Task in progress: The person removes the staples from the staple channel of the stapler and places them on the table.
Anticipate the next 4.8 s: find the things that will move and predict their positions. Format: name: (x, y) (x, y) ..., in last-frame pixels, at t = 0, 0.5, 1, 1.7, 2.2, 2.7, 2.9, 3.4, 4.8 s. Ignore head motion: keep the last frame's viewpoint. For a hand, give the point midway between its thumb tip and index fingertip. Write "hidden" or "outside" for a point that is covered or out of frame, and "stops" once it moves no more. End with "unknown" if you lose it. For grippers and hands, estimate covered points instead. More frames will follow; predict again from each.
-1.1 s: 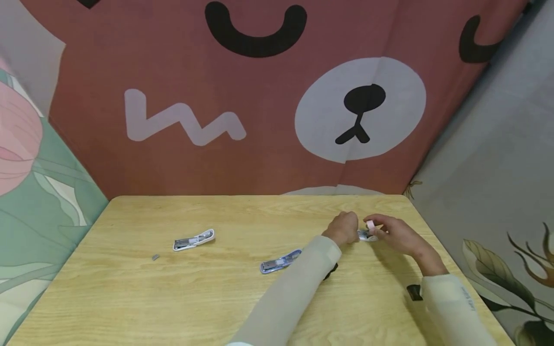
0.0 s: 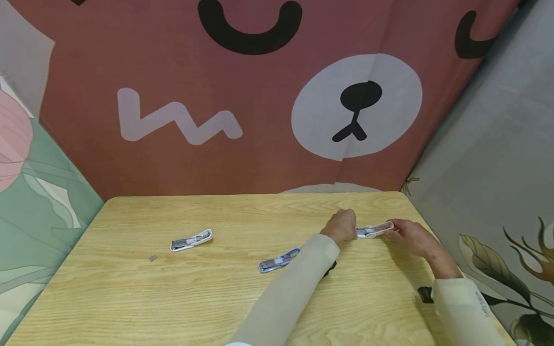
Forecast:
right hand: (388, 230) (388, 233) (383, 226) (369, 235) (368, 234) (368, 235) (369, 235) (369, 232) (370, 227)

